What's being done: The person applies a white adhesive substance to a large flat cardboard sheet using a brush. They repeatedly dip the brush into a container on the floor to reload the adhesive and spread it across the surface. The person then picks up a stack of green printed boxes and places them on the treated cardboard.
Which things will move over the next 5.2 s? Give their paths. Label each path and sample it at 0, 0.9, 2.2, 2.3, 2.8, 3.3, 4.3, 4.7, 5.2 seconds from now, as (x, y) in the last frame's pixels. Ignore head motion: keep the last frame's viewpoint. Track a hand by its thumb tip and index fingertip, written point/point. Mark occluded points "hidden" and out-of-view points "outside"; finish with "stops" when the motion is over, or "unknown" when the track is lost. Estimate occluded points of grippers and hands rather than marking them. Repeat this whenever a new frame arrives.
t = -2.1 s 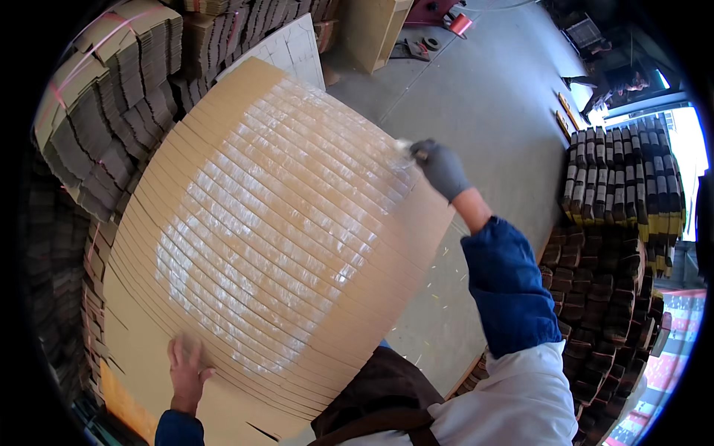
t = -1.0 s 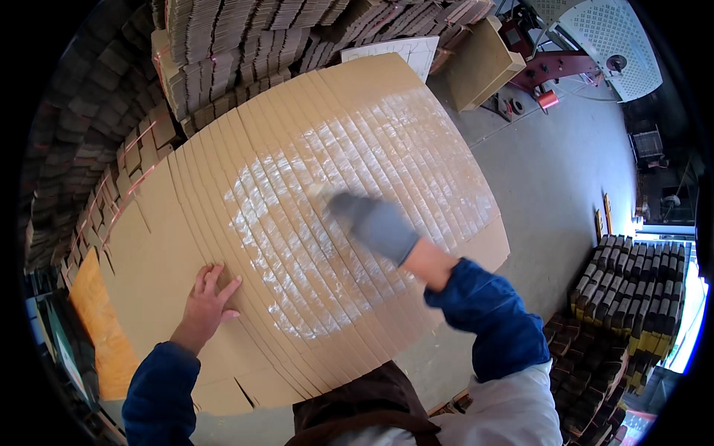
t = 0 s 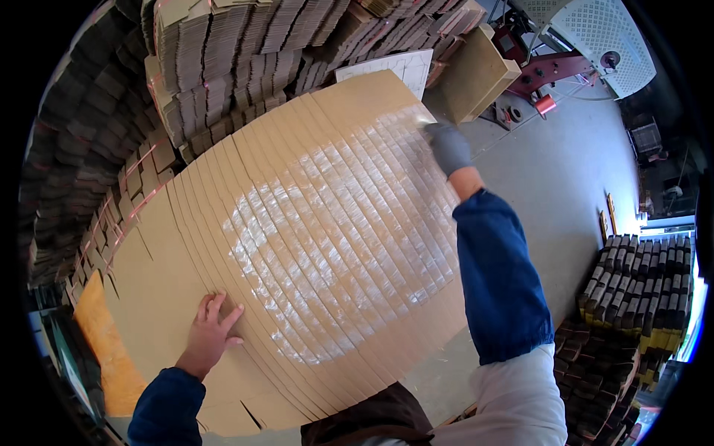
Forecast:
wooden-handled glue brush: (427, 126) (325, 193) (442, 180) (424, 205) (408, 221) (390, 185) (427, 264) (410, 301) (446, 270)
right hand: (418, 145)/(412, 135) (364, 188)/(359, 182) (442, 189)/(439, 184) (428, 222)/(427, 220) (409, 238)/(408, 230) (389, 191)/(391, 191) (432, 276)/(433, 269) (414, 315)/(414, 307) (448, 284)/(447, 277)

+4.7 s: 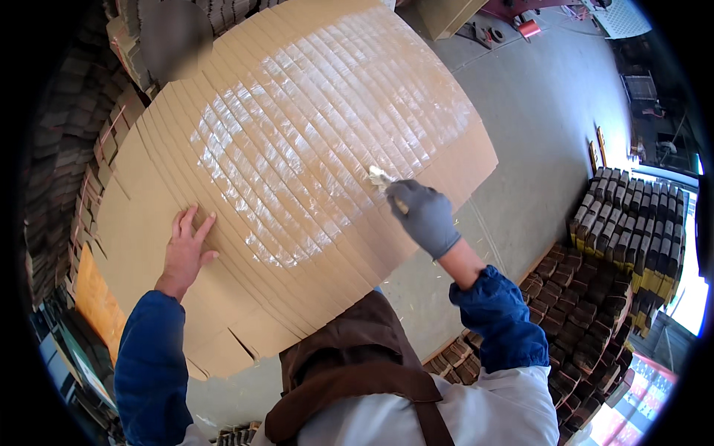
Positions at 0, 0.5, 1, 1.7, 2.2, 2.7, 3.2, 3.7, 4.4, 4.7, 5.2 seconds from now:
wooden-handled glue brush: (387, 186) (424, 153) (428, 120) (404, 88) (456, 76) (401, 181) (413, 173) (457, 142) (369, 176) (335, 164) (372, 99)
right hand: (394, 201)/(393, 193) (428, 168)/(426, 160) (433, 136)/(430, 127) (411, 95)/(409, 90) (459, 83)/(458, 77) (419, 207)/(406, 200) (417, 208)/(410, 199) (458, 169)/(453, 161) (368, 204)/(367, 199) (343, 188)/(339, 184) (369, 111)/(367, 101)

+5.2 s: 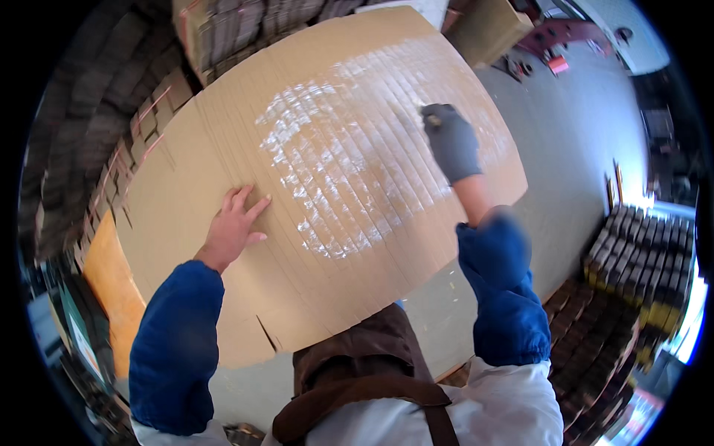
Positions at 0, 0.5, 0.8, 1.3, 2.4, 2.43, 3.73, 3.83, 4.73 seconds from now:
wooden-handled glue brush: (428, 113) (502, 255) (451, 221) (423, 195) (425, 209) (425, 209) (375, 129) (346, 134) (287, 135)
left hand: (260, 236)/(267, 200) (235, 235)/(247, 198) (210, 235)/(220, 194) (227, 231)/(239, 190) (237, 215)/(249, 185) (235, 218)/(247, 188) (234, 227)/(227, 210) (237, 238)/(230, 221) (246, 242)/(237, 223)
right hand: (426, 123)/(424, 114) (512, 260)/(508, 258) (452, 222)/(452, 222) (420, 196)/(420, 194) (431, 215)/(429, 213) (432, 214)/(430, 213) (416, 115)/(405, 121) (383, 116)/(374, 123) (305, 120)/(304, 117)

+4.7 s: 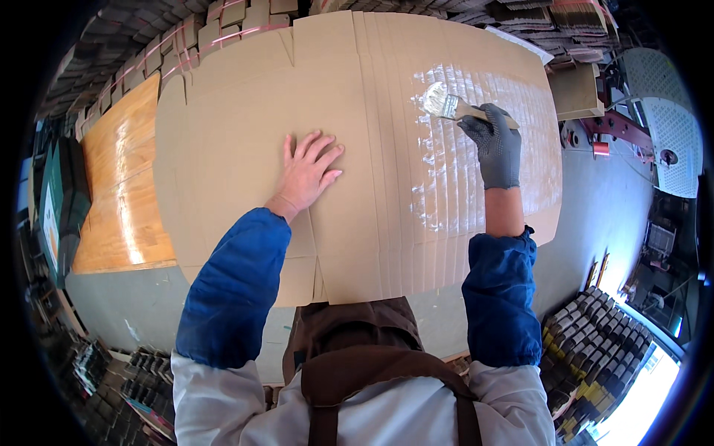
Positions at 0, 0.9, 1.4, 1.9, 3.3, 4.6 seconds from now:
wooden-handled glue brush: (459, 108) (476, 126) (469, 125) (453, 112) (404, 94) (390, 104)
left hand: (337, 172)/(339, 149) (364, 210)/(370, 193) (348, 184)/(350, 161) (363, 220)/(374, 201) (329, 181)/(331, 151) unknown
right hand: (488, 111)/(480, 105) (505, 135)/(497, 127) (501, 129)/(491, 124) (483, 115)/(475, 109) (428, 83)/(424, 84) (404, 90)/(408, 93)

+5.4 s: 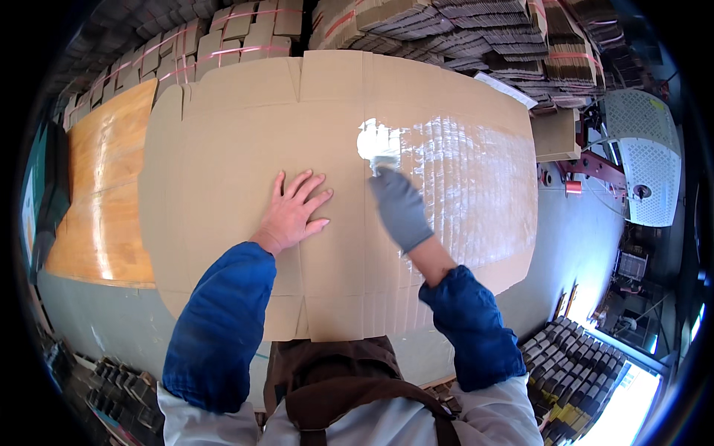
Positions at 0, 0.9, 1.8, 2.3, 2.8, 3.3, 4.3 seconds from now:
wooden-handled glue brush: (385, 166) (434, 160) (385, 253) (387, 277) (431, 277) (435, 280) (435, 226)
right hand: (397, 181)/(392, 168) (411, 181)/(410, 173) (392, 266)/(393, 255) (392, 293)/(390, 280) (415, 299)/(412, 287) (419, 304)/(419, 295) (437, 243)/(434, 234)

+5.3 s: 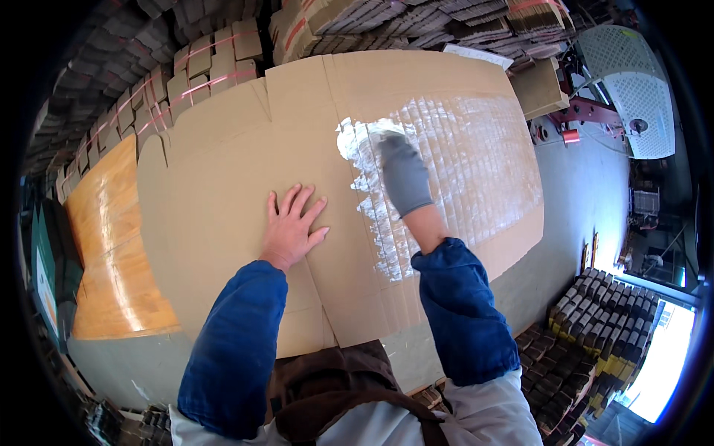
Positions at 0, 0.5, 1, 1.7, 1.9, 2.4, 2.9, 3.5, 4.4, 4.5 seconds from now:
wooden-handled glue brush: (389, 136) (366, 127) (371, 123) (400, 98) (422, 94) (369, 137) (395, 130) (363, 120) (355, 121) (366, 128)
right hand: (385, 163)/(382, 158) (371, 139)/(371, 137) (385, 129)/(385, 127) (402, 99)/(402, 100) (420, 87)/(418, 92) (389, 121)/(383, 121) (405, 124)/(401, 123) (389, 110)/(379, 108) (364, 113)/(362, 116) (368, 123)/(366, 126)

